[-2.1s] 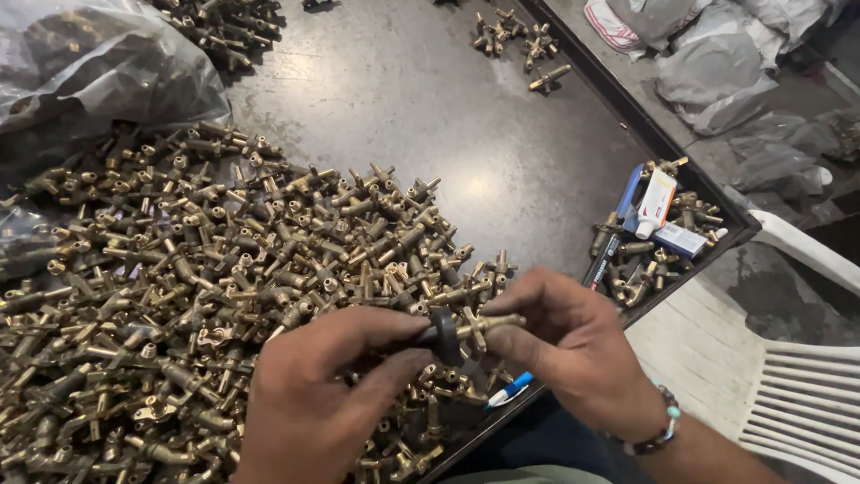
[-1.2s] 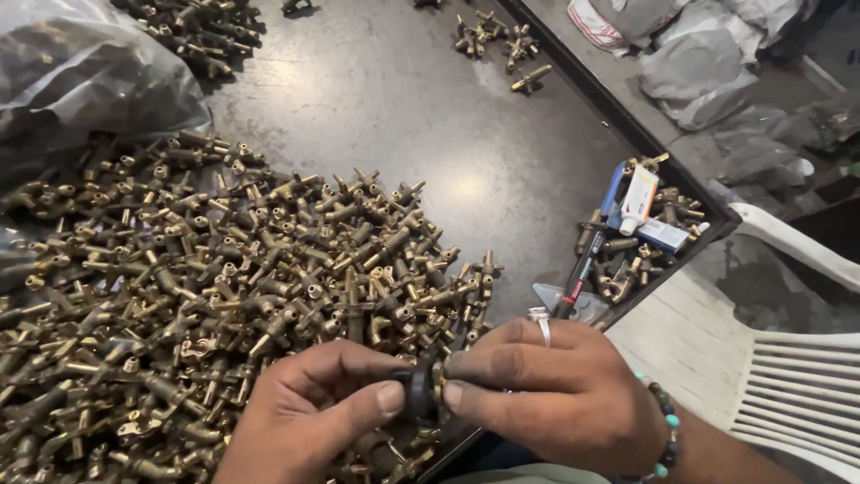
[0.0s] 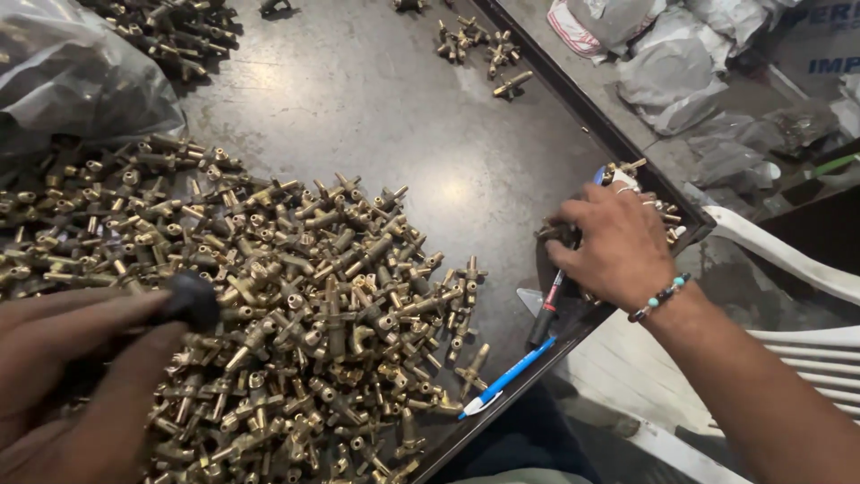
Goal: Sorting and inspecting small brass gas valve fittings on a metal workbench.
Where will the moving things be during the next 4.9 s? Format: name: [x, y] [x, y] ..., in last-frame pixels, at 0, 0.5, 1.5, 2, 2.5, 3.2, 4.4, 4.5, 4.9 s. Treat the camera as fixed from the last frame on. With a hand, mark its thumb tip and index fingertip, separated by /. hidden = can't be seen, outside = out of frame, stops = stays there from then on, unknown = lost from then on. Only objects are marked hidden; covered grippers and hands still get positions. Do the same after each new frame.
black plastic knob: [191, 302] [333, 335] [416, 380] [401, 369] [298, 357] [360, 359] [482, 370] [474, 379] [459, 401]
brass valve fitting: [558, 233] [557, 233] [428, 397] [437, 373] hidden hidden hidden hidden hidden
brass valve fitting: hidden hidden [596, 255] [596, 255] [591, 250] [587, 246] [505, 363] [496, 373] [485, 403]
left hand: [182, 335]/[161, 308] [317, 359]/[303, 322] [393, 382]/[399, 365] [368, 402]/[375, 374] [280, 387]/[263, 358] [347, 384]/[338, 354] [464, 391]/[463, 361] [450, 386]/[456, 368] [425, 438]/[443, 408]
right hand: [552, 247]/[565, 226] [555, 249]/[546, 208] [461, 388]/[449, 371] [444, 354]/[430, 349] [568, 261]/[559, 229] [598, 254]/[603, 238] [522, 379]/[515, 356] [518, 386]/[510, 364] [496, 391]/[479, 392]

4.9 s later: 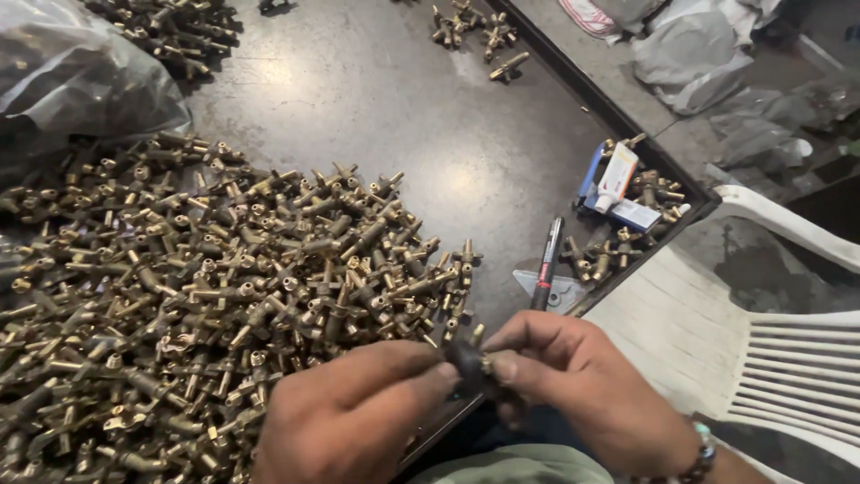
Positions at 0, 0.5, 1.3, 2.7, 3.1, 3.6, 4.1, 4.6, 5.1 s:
black plastic knob: [464, 366] [253, 297] [449, 331] [268, 325] [354, 315] [451, 344] [484, 347] [478, 346] [463, 349]
brass valve fitting: [576, 259] [576, 259] [493, 323] hidden hidden hidden hidden hidden hidden
brass valve fitting: [602, 262] [602, 262] [602, 262] [602, 262] [596, 251] [555, 294] [519, 337] [507, 342] [495, 345]
left hand: [432, 399]/[447, 370] [247, 322]/[226, 299] [425, 358]/[418, 326] [255, 363]/[254, 328] [346, 342]/[330, 321] [425, 375]/[427, 349] [452, 383]/[462, 354] [457, 378]/[453, 344] [433, 377]/[441, 343]
right hand: [505, 362]/[489, 365] [576, 270]/[591, 247] [532, 313]/[513, 306] [567, 274]/[562, 240] [605, 271]/[606, 249] [566, 291]/[555, 277] [527, 325]/[509, 340] [517, 321]/[502, 351] [511, 357]/[492, 339]

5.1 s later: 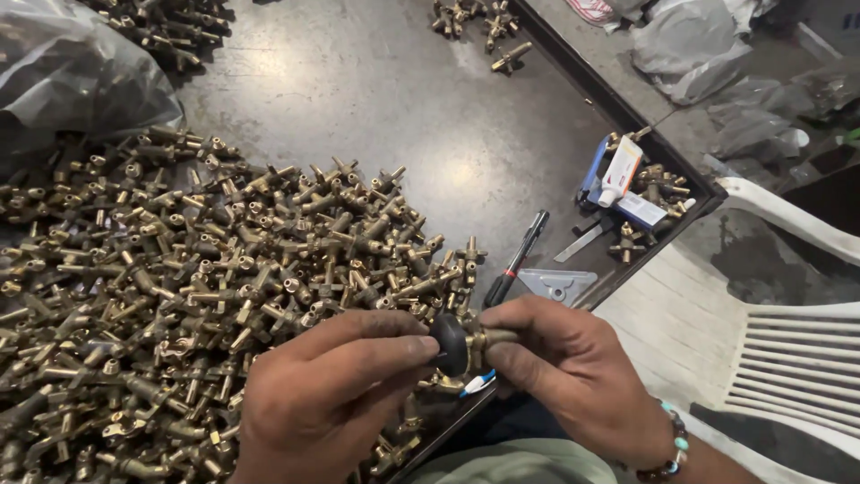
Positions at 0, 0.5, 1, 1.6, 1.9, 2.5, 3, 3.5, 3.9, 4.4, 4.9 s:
black plastic knob: [449, 346] [459, 347] [467, 357] [448, 350] [451, 356] [427, 340] [204, 281] [270, 293] [349, 313] [467, 333] [474, 348]
brass valve fitting: [481, 342] [491, 344] [494, 351] [481, 346] [481, 348] [457, 346] hidden hidden hidden hidden hidden
brass valve fitting: [626, 245] [626, 245] [626, 245] [626, 245] [626, 245] [626, 245] [626, 239] [570, 259] [571, 257] [499, 325] [502, 345]
left hand: [417, 375]/[425, 340] [414, 376]/[434, 341] [431, 388]/[442, 356] [422, 377]/[422, 345] [426, 388]/[426, 358] [396, 367]/[402, 336] [198, 306]/[187, 271] [255, 319]/[248, 283] [337, 337]/[325, 300] [440, 361]/[441, 328] [446, 367]/[444, 337]
right hand: [498, 352]/[479, 334] [499, 346]/[481, 351] [497, 363]/[482, 355] [494, 357]/[487, 337] [495, 352]/[483, 342] [466, 325]/[454, 329] [647, 236]/[634, 215] [581, 265]/[582, 243] [582, 269]/[570, 246] [530, 314]/[501, 320] [514, 343]/[488, 334]

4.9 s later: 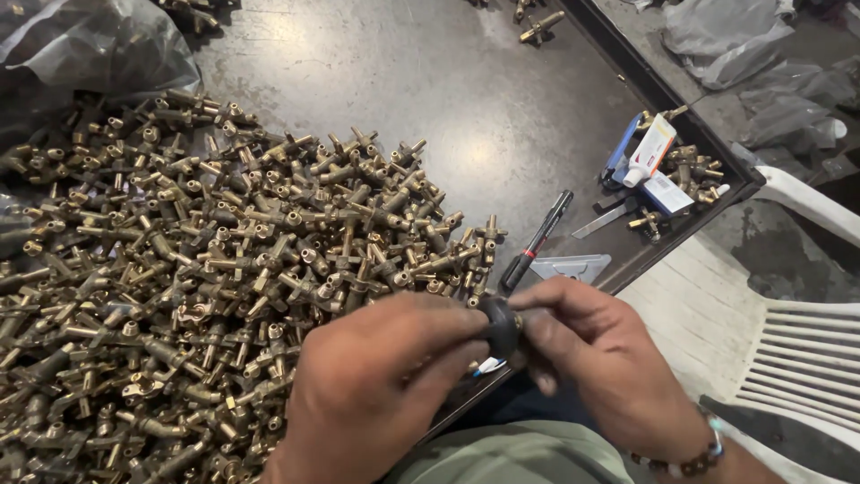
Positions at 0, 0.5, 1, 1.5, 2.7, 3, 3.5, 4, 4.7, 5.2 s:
black plastic knob: [499, 327] [484, 328] [471, 334] [305, 273] [322, 285] [331, 307] [414, 274] [467, 301] [470, 330] [339, 294]
brass valve fitting: [524, 327] [513, 325] [499, 338] [429, 254] hidden hidden hidden hidden hidden hidden
small bunch of brass fittings: [527, 16] [527, 16] [527, 16] [527, 16] [517, 140] [529, 127] stops
brass valve fitting: hidden hidden hidden hidden hidden [502, 153] [480, 235] [501, 295] [511, 308] [427, 258]
left hand: [469, 345]/[469, 315] [454, 349]/[457, 317] [432, 373]/[448, 340] [305, 307]/[286, 276] [316, 310]/[296, 281] [300, 314]/[283, 288] [406, 301]/[393, 262] [442, 320]/[444, 288] [444, 342]/[439, 318] [312, 324]/[317, 289]
right hand: [537, 325]/[509, 316] [526, 332]/[506, 332] [509, 324]/[491, 347] [468, 253]/[465, 203] [501, 159]/[517, 123] [490, 168]/[506, 148] [498, 246]/[498, 219] [519, 319]/[516, 293] [535, 322]/[535, 302] [458, 267]/[442, 240]

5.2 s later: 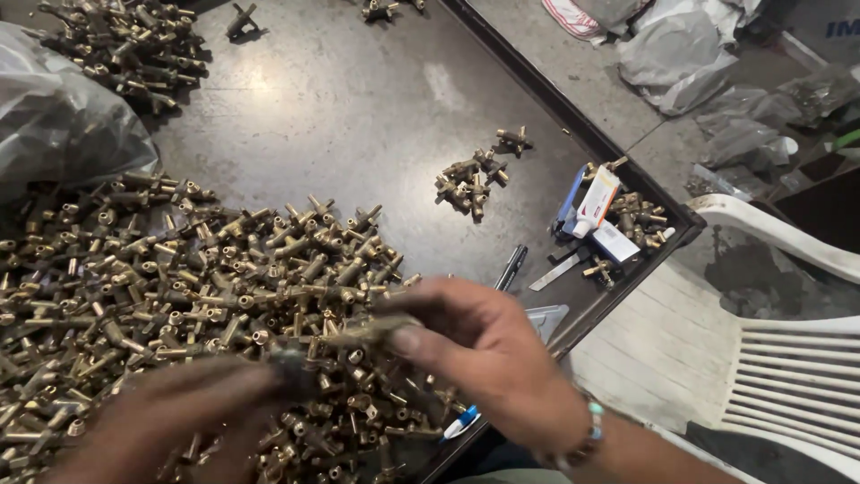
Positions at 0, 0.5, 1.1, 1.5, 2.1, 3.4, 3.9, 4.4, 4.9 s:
black plastic knob: [290, 372] [265, 358] [395, 339] [414, 355] [363, 374] [348, 350] [353, 367] [178, 340] [268, 332]
brass valve fitting: hidden [480, 191] [451, 310] [455, 347] [419, 336] [406, 345] [387, 359] [374, 343] hidden
left hand: [263, 408]/[264, 373] [246, 385]/[231, 355] [377, 365]/[368, 335] [389, 377]/[384, 345] [332, 419]/[333, 387] [329, 380]/[316, 352] [328, 388]/[329, 362] [178, 373]/[144, 350] [254, 359]/[235, 332]
right hand: [403, 343]/[389, 311] [466, 210]/[484, 189] [478, 298]/[461, 304] [466, 335]/[446, 343] [429, 320]/[430, 366] [409, 347]/[383, 316] [395, 369]/[394, 352] [389, 236]/[382, 188] [431, 197]/[442, 180]

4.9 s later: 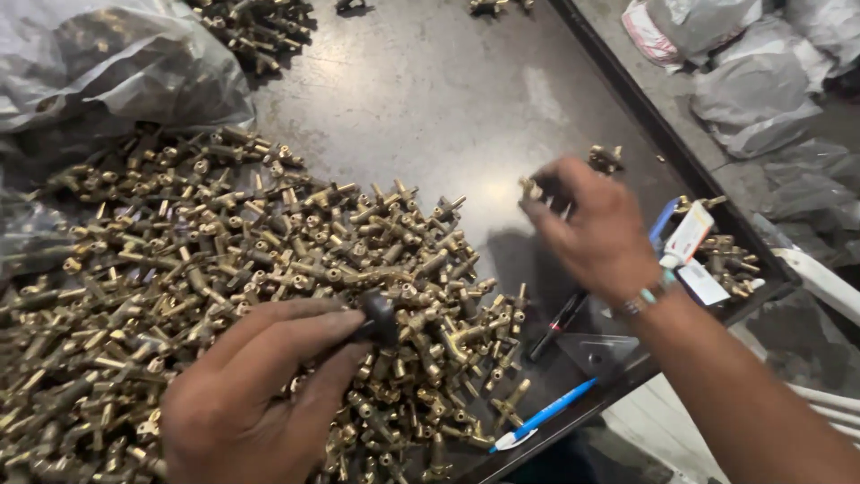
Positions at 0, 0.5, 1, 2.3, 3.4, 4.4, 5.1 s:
black plastic knob: [378, 320] [434, 332] [427, 364] [380, 362] [332, 374] [391, 358] [411, 382]
brass valve fitting: [540, 192] [467, 329] [452, 352] hidden hidden hidden hidden
brass valve fitting: [581, 193] [581, 193] [581, 193] [527, 292] [396, 355] hidden hidden
brass valve fitting: [606, 159] [606, 159] [606, 159] [606, 159] [606, 159] [527, 274] [433, 378]
left hand: [360, 344]/[350, 315] [408, 358]/[404, 325] [397, 395]/[400, 360] [364, 385]/[343, 357] [287, 426]/[291, 397] [372, 382]/[359, 358] [386, 389]/[392, 371]
right hand: [526, 208]/[538, 193] [503, 338]/[487, 309] [477, 366]/[469, 346] [544, 279]/[533, 256] [415, 342]/[411, 332] [544, 245]/[532, 250] [453, 370]/[447, 359]

